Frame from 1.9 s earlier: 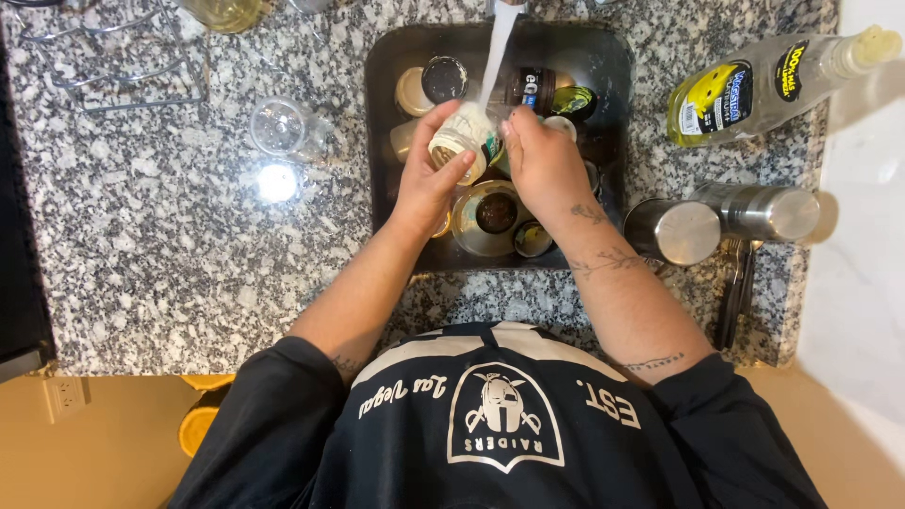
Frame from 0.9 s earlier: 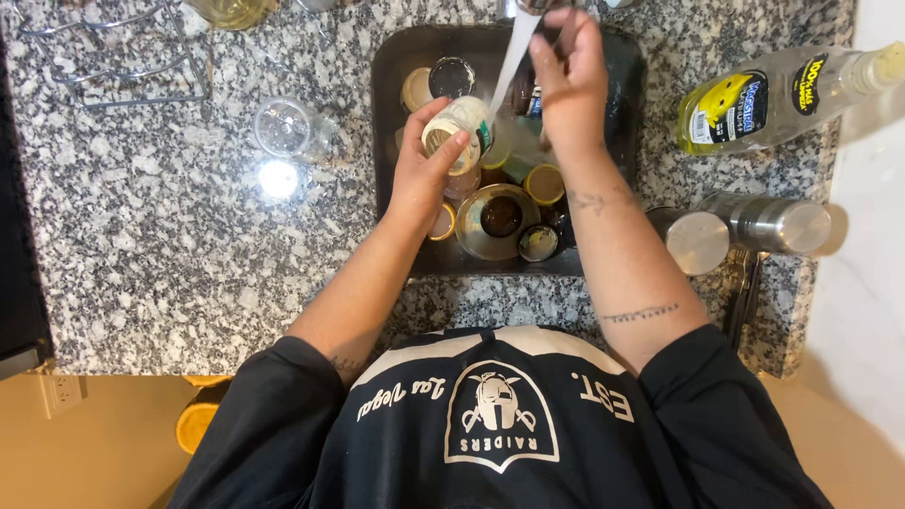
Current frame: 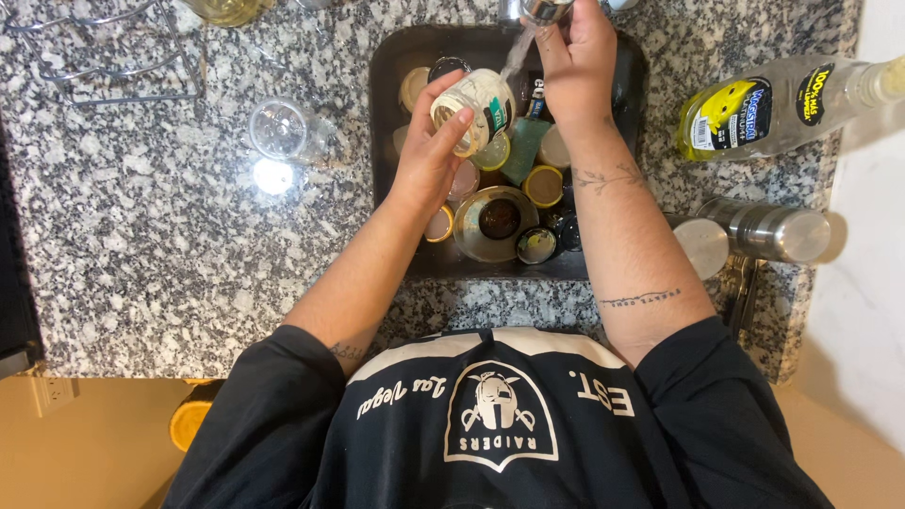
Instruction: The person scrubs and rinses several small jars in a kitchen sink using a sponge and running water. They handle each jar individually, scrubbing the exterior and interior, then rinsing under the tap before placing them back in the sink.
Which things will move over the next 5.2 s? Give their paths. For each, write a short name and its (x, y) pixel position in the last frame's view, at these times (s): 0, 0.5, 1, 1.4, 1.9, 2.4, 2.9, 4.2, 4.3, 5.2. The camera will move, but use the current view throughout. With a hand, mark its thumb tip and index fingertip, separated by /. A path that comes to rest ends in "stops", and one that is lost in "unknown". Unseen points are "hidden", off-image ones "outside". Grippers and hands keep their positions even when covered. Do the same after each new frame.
small white jar with black and green label: (472, 112) (482, 125) (476, 138) (466, 138) (469, 145) (465, 130) (499, 99) (481, 128) (482, 144) (483, 143)
small metal scraper blade: hidden hidden (512, 118) (495, 121) (498, 131) (505, 127) (543, 121) (525, 109) (521, 108) (500, 130)
left hand: (468, 111)/(460, 77) (479, 126)/(468, 92) (484, 148)/(468, 98) (475, 144)/(460, 98) (476, 149)/(463, 106) (465, 126)/(451, 96) (485, 82)/(489, 65) (454, 125)/(493, 87) (472, 130)/(490, 83) (495, 135)/(480, 107)
right hand: (532, 10)/outside (571, 88)/(547, 85) (518, 125)/(530, 145) (501, 134)/(515, 153) (503, 142)/(513, 163) (510, 142)/(516, 165) (552, 131)/(541, 134) (527, 126)/(527, 142) (526, 120)/(528, 141) (512, 145)/(522, 157)

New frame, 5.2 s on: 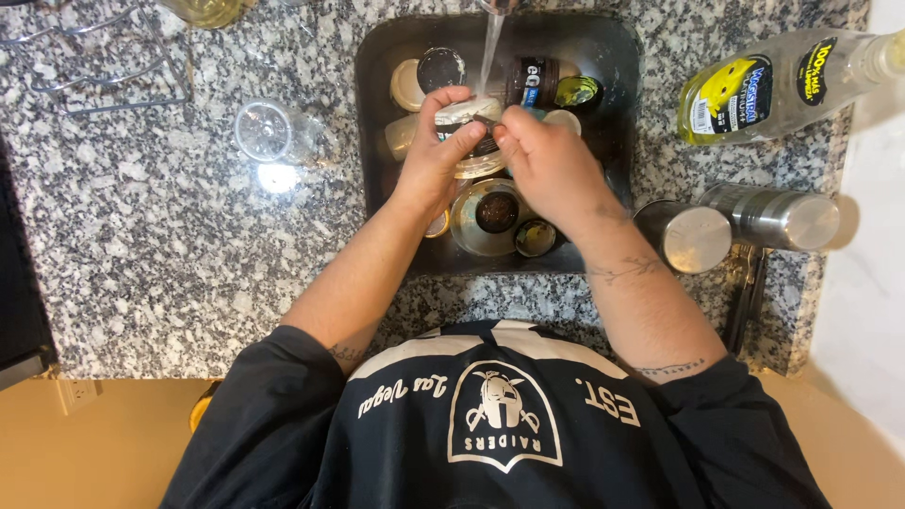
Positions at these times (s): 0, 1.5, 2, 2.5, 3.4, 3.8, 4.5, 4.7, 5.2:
small white jar with black and green label: (470, 136) (469, 133) (465, 131) (465, 129) (460, 128) (443, 116) (457, 109) (484, 96) (466, 130)
small metal scraper blade: (486, 122) (487, 118) (482, 117) (498, 111) (485, 115) (489, 125) (505, 93) (533, 81) (491, 110)
left hand: (481, 127)/(466, 98) (433, 90)/(463, 101) (424, 107)/(447, 103) (441, 126)/(439, 100) (454, 132)/(435, 102) (432, 128)/(414, 89) (440, 115)/(435, 64) (466, 106)/(459, 52) (457, 117)/(455, 92)
right hand: (499, 137)/(510, 149) (496, 136)/(511, 149) (491, 136)/(507, 150) (511, 125)/(517, 138) (491, 124)/(513, 145) (496, 141)/(516, 157) (519, 107)/(517, 94) (534, 105)/(518, 115) (504, 121)/(518, 140)

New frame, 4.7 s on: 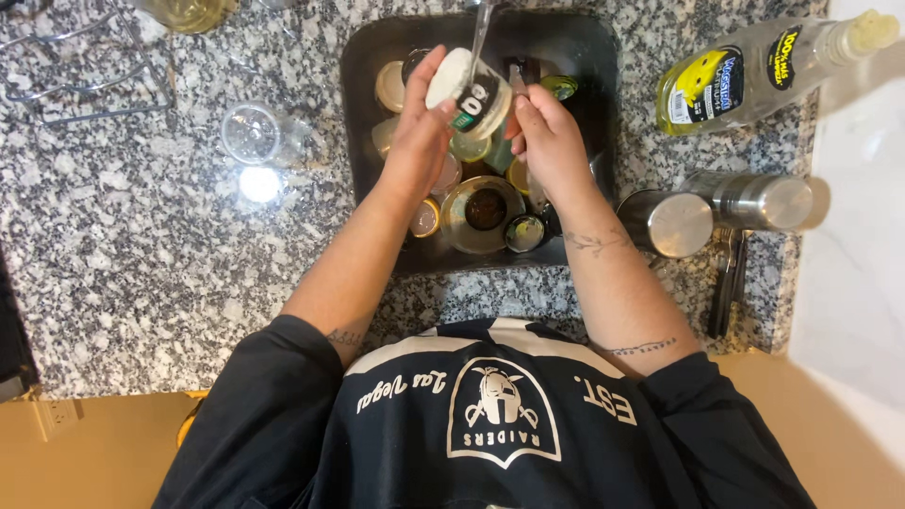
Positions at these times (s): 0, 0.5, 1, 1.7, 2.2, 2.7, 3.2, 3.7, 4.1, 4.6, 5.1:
small white jar with black and green label: (470, 93) (454, 127) (447, 134) (463, 131) (457, 119) (463, 123) (457, 118) (456, 120) (454, 127) (451, 143) (457, 139)
small metal scraper blade: (516, 78) (477, 106) (466, 122) (500, 113) (474, 129) (496, 104) (478, 116) (478, 110) (477, 111) (469, 127) (488, 126)
left hand: (452, 103)/(443, 51) (444, 114)/(441, 90) (431, 102)/(439, 105) (480, 160)/(443, 87) (479, 147)/(432, 85) (489, 165)/(439, 100) (481, 160)/(443, 87) (478, 157)/(436, 90) (475, 158)/(434, 98) (468, 164)/(435, 115) (482, 169)/(430, 121)
right hand: (518, 101)/(503, 111) (490, 116)/(504, 135) (476, 136)/(491, 146) (508, 126)/(517, 140) (480, 144)/(487, 153) (504, 113)/(516, 128) (485, 127)/(495, 138) (487, 124)/(491, 136) (485, 124)/(498, 137) (479, 135)/(486, 146) (500, 134)/(497, 139)

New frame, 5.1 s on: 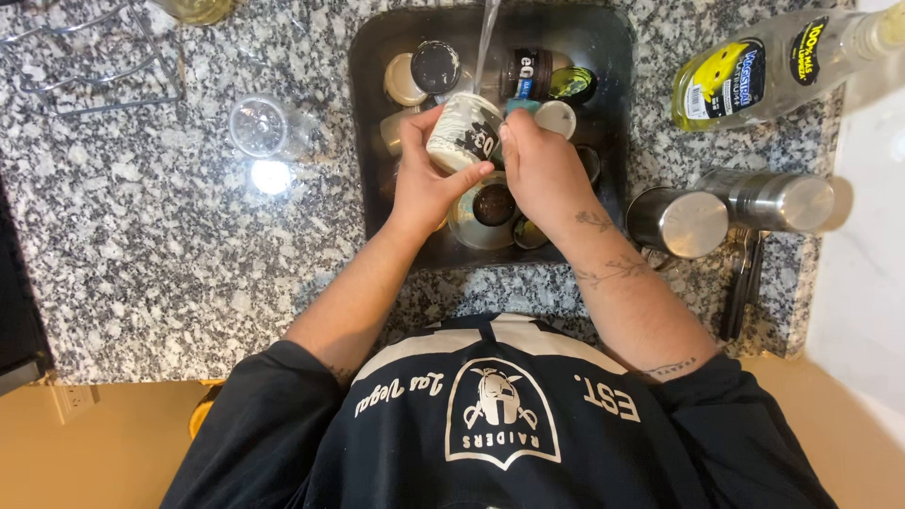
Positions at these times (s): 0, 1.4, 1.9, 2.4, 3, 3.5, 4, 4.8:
small white jar with black and green label: (465, 133) (459, 161) (461, 156) (464, 159) (463, 155) (466, 137) (460, 137) (442, 106)
small metal scraper blade: (496, 120) (477, 124) (462, 151) (478, 133) (474, 134) (497, 127) (507, 125) (506, 97)
left hand: (490, 165)/(438, 114) (448, 136)/(453, 119) (424, 126)/(444, 113) (419, 114)/(453, 115) (420, 110)/(448, 119) (423, 102)/(442, 103) (449, 152)/(442, 104) (450, 112)/(418, 71)
right hand: (508, 128)/(505, 133) (492, 132)/(502, 135) (473, 160)/(478, 152) (493, 143)/(497, 135) (492, 142)/(496, 140) (484, 154)/(500, 134) (493, 136)/(499, 137) (478, 121)/(482, 98)

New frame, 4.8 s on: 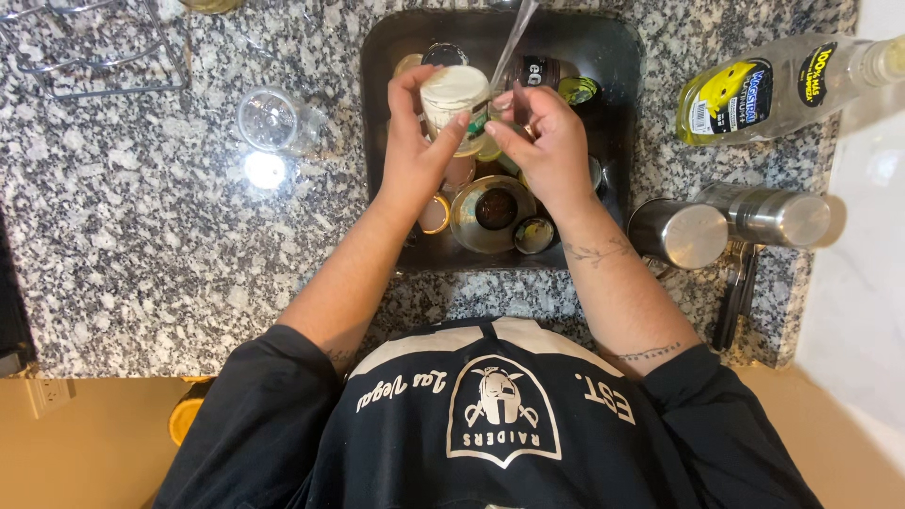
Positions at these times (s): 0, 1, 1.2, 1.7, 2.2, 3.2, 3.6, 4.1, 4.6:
small white jar with black and green label: (457, 109) (454, 107) (452, 94) (481, 109) (480, 109) (479, 104) (481, 100) (469, 104) (465, 113)
small metal scraper blade: (519, 103) (509, 111) (497, 102) (531, 112) (513, 106) (510, 122) (518, 99) (511, 91) (480, 122)
left hand: (465, 115)/(434, 73) (455, 112)/(437, 64) (459, 99)/(434, 53) (465, 95)/(472, 66) (466, 105)/(471, 60) (475, 99)/(465, 59) (483, 96)/(470, 53) (456, 82)/(460, 54) (456, 85)/(459, 74)
right hand: (490, 126)/(496, 103) (527, 119)/(512, 140) (482, 106)/(490, 125) (524, 120)/(525, 133) (517, 113)/(528, 135) (496, 126)/(523, 139) (503, 100)/(526, 98) (524, 91)/(525, 108) (482, 129)/(490, 139)

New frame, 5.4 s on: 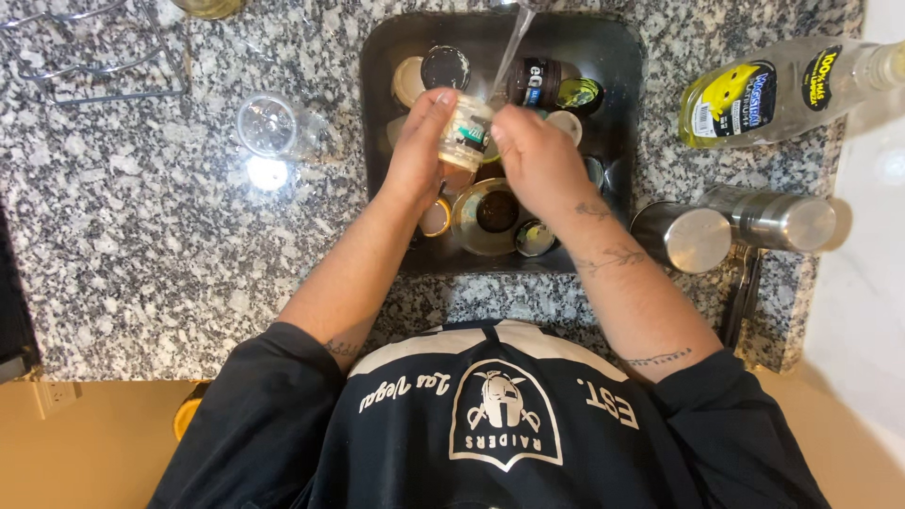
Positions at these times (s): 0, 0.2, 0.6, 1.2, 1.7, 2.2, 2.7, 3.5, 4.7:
small white jar with black and green label: (465, 133) (476, 120) (476, 121) (471, 135) (474, 154) (452, 142) (474, 142) stops
small metal scraper blade: (488, 119) (499, 100) (492, 112) (489, 122) (501, 133) (474, 123) (506, 124) (495, 145) (492, 132)
left hand: (450, 96)/(459, 101) (457, 81)/(465, 87) (457, 81)/(464, 91) (460, 101)/(463, 104) (458, 117)/(471, 119) (429, 108)/(443, 103) (451, 104)/(472, 101) (456, 106)/(474, 111) (449, 92)/(479, 101)
right hand: (493, 130)/(496, 145) (508, 107)/(514, 121) (500, 120)/(508, 131) (498, 131)/(506, 146) (509, 137)/(517, 152) (488, 128)/(483, 138) (515, 131)/(515, 146) (505, 153)/(506, 157) (501, 150)/(500, 138)

